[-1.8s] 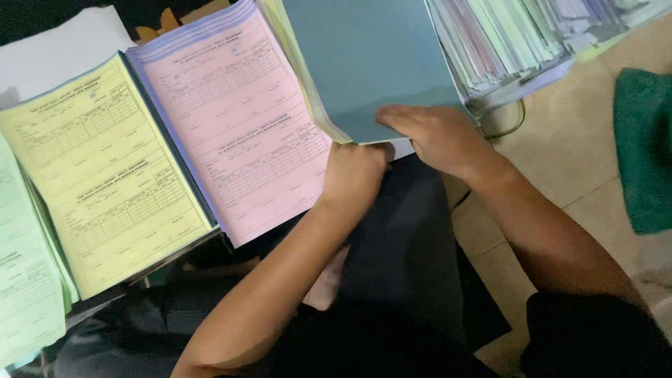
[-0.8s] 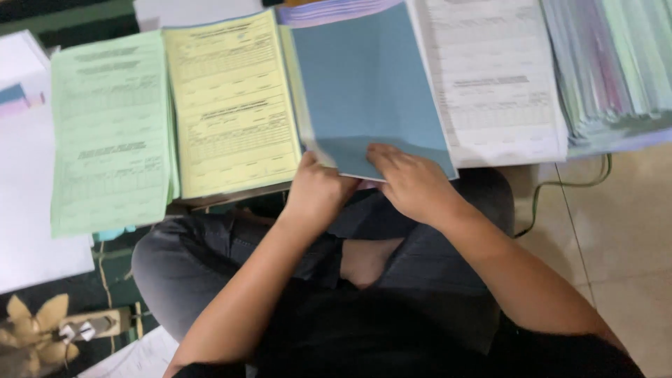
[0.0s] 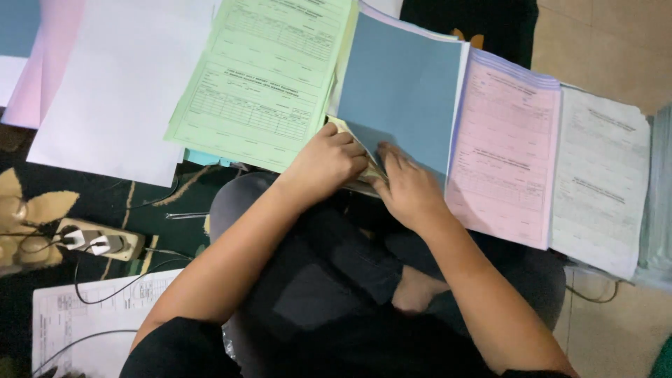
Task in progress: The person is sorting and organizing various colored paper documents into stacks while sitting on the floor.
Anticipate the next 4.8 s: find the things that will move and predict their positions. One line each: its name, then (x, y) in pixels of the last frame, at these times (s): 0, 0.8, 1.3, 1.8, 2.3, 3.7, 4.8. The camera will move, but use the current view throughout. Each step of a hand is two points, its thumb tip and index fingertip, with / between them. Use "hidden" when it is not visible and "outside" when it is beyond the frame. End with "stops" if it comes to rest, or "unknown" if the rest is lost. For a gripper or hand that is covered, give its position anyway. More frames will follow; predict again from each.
bundle of colored forms with blue cover sheet: (399, 94) (297, 59) (334, 61) outside (653, 211) (541, 155) (392, 59)
left hand: (360, 168)/(355, 164) (245, 152)/(246, 136) (310, 128)/(320, 119) (576, 268)/(574, 258) (572, 267)/(571, 266) (492, 214)/(497, 210) (258, 182)/(257, 153)
right hand: (373, 178)/(385, 147) (296, 127)/(289, 119) (365, 102)/(366, 103) outside (635, 277)/(625, 253) (537, 238)/(539, 237) (429, 99)/(421, 76)

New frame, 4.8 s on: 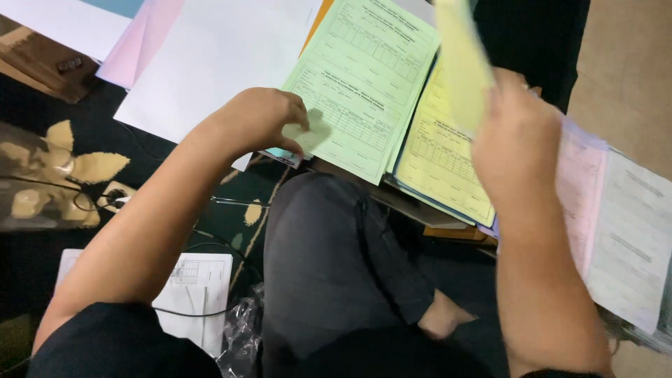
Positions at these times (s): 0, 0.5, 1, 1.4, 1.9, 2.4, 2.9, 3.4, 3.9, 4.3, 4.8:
bundle of colored forms with blue cover sheet: (462, 58) (385, 71) outside (653, 251) outside (585, 204) (555, 99) (474, 135) (412, 35) (388, 75) (373, 88)
left hand: (297, 156)/(300, 128) (358, 116)/(361, 120) (602, 308)/(615, 301) (579, 296)/(579, 300) (579, 288)/(584, 275) (538, 274)/(525, 269) (397, 205)/(403, 180) (422, 188)/(417, 190) (304, 154)/(308, 125) (304, 139)/(309, 135) (305, 129)/(308, 128)
right hand: (490, 100)/(485, 78) (367, 130)/(366, 134) outside (641, 312)/(628, 291) outside (532, 280)/(542, 255) (562, 179)/(559, 157) (437, 207)/(445, 190) (453, 92)/(452, 70) (364, 139)/(359, 120) (332, 148)/(338, 129)

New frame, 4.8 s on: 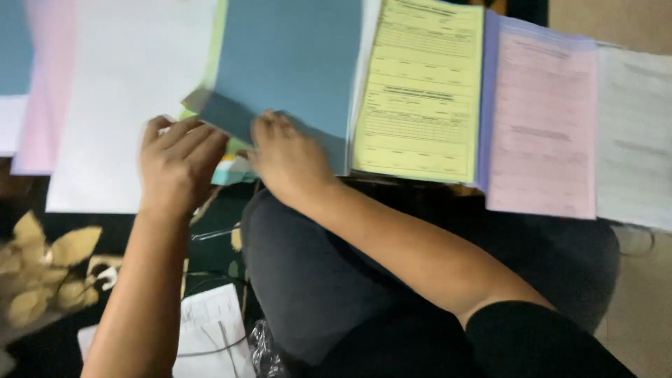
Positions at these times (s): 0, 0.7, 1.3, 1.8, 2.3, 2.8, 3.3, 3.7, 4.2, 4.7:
bundle of colored forms with blue cover sheet: (284, 68) (494, 123) (643, 162) (644, 154) (540, 124) (526, 125) (526, 128) (535, 133) (535, 129) (547, 126)
left hand: (226, 129)/(228, 127) (568, 232)/(576, 224) (570, 223)/(568, 226) (594, 222)/(596, 208) (463, 211)/(462, 199) (459, 207)/(462, 194) (483, 197)/(486, 200) (481, 193)/(481, 209) (496, 214)/(498, 205) (496, 223)/(502, 205)

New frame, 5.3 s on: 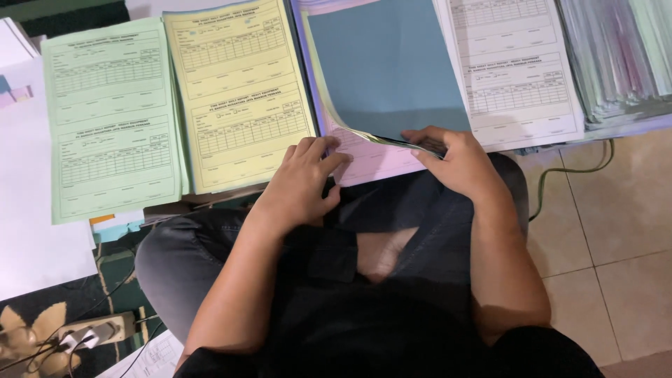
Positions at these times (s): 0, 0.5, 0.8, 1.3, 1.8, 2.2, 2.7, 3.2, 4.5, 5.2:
bundle of colored forms with blue cover sheet: (386, 73) (384, 67) (386, 68) (385, 69) (382, 77) (391, 83) (225, 69) (245, 72) (670, 9) (518, 47)
left hand: (334, 190)/(344, 161) (326, 185)/(338, 159) (329, 179)/(338, 152) (332, 181)/(339, 169) (346, 162)/(343, 160) (311, 147)/(305, 129) (246, 190)/(235, 173) (185, 164)/(175, 159) (489, 145)/(484, 144) (476, 139)/(478, 147)
right hand: (413, 150)/(406, 139) (419, 151)/(415, 140) (420, 151)/(416, 141) (424, 151)/(421, 140) (413, 161)/(408, 141) (439, 142)/(443, 132) (285, 132)/(258, 118) (291, 126)/(305, 121) (620, 55)/outside (547, 132)/(521, 111)

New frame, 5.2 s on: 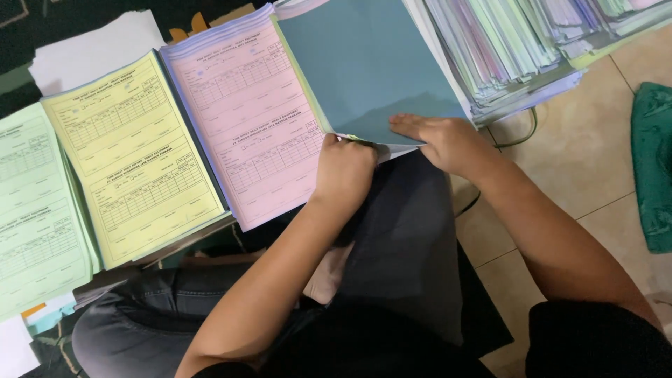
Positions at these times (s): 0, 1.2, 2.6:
bundle of colored forms with blue cover sheet: (368, 68) (236, 103) (255, 117)
left hand: (362, 156)/(367, 161) (268, 229)/(261, 204) (247, 224)/(239, 219)
right hand: (418, 137)/(389, 124) (304, 151)/(276, 144) (306, 178)/(306, 169)

